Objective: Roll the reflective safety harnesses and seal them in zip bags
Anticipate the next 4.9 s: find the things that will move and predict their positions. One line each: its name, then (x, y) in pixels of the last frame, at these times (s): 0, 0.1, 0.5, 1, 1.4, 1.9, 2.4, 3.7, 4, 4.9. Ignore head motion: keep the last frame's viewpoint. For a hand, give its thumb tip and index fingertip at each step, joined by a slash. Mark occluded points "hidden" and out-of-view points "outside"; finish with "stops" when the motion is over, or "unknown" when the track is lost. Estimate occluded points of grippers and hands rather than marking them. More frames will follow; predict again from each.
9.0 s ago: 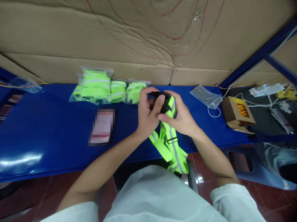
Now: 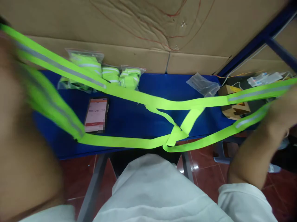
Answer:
neon yellow reflective safety harness: hidden (165, 120) (163, 117) (161, 117) (161, 117) (160, 116) (158, 112) (161, 109) (164, 117) (154, 119)

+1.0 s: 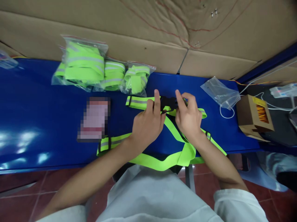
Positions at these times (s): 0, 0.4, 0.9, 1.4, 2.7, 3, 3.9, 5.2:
neon yellow reflective safety harness: (171, 129) (171, 129) (170, 129) (176, 136) (179, 132) (180, 140) (166, 139) (165, 138)
left hand: (163, 112)/(156, 90) (166, 114)/(158, 93) (169, 117)/(164, 96) (176, 139)/(173, 95) (184, 132)/(184, 123) (178, 137)/(181, 127) (164, 108)/(165, 116) (175, 132)/(174, 121)
right hand: (183, 108)/(178, 90) (184, 108)/(179, 91) (171, 113)/(172, 93) (199, 119)/(195, 114) (217, 76)/(200, 95) (197, 88)/(195, 100) (172, 123)/(168, 112) (173, 119)/(172, 98)

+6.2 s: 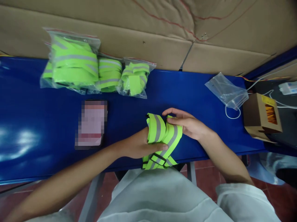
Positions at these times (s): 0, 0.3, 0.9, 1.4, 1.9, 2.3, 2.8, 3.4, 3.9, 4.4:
neon yellow reflective safety harness: (162, 139) (158, 139) (160, 138) (165, 133) (168, 134) (162, 137) (159, 138) (164, 136) (169, 138) (169, 135)
left hand: (170, 147)/(168, 139) (168, 142)/(168, 139) (169, 152)/(170, 143) (171, 157)/(169, 147) (171, 155)/(167, 155) (171, 153)/(170, 151) (167, 150)/(168, 144) (170, 143)/(171, 147) (172, 160)/(172, 152) (167, 135)/(170, 136)
right hand: (167, 119)/(165, 116) (166, 133)/(158, 115) (162, 130)/(160, 127) (171, 122)/(167, 119) (172, 120)/(165, 120) (165, 132)/(157, 118) (158, 138)/(156, 123) (175, 122)/(172, 117) (182, 122)/(174, 118) (177, 126)/(175, 114)

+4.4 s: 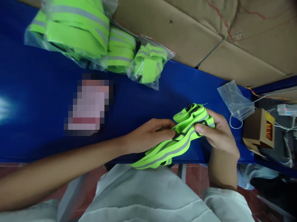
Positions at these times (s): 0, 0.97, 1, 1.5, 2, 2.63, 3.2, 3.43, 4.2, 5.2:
neon yellow reflective safety harness: (181, 136) (182, 136) (182, 136) (180, 132) (176, 132) (170, 142) (169, 145) (168, 142) (176, 139) (178, 138)
left hand: (180, 136)/(180, 136) (180, 149)/(180, 136) (179, 150)/(180, 138) (174, 141)/(185, 122) (179, 143)/(175, 147) (185, 156)/(185, 164) (178, 163)/(177, 167) (172, 160)/(174, 160) (176, 152)/(165, 161) (183, 151)/(182, 158)
right hand: (192, 127)/(190, 114) (200, 126)/(194, 113) (200, 125)/(193, 112) (195, 116)/(194, 110) (186, 122)/(183, 117) (174, 126)/(167, 116) (176, 129)/(159, 120) (180, 123)/(162, 116) (188, 126)/(179, 106) (188, 118)/(179, 104)

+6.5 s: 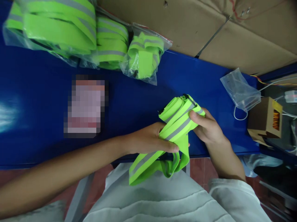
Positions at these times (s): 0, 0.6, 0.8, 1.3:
neon yellow reflective safety harness: (175, 126) (175, 127) (171, 129) (169, 129)
left hand: (182, 152)/(182, 148) (179, 144)/(175, 142) (178, 143)/(172, 142) (177, 138)/(170, 140)
right hand: (188, 112)/(176, 111) (187, 108)/(171, 108) (183, 113)/(179, 99) (165, 141)/(168, 100)

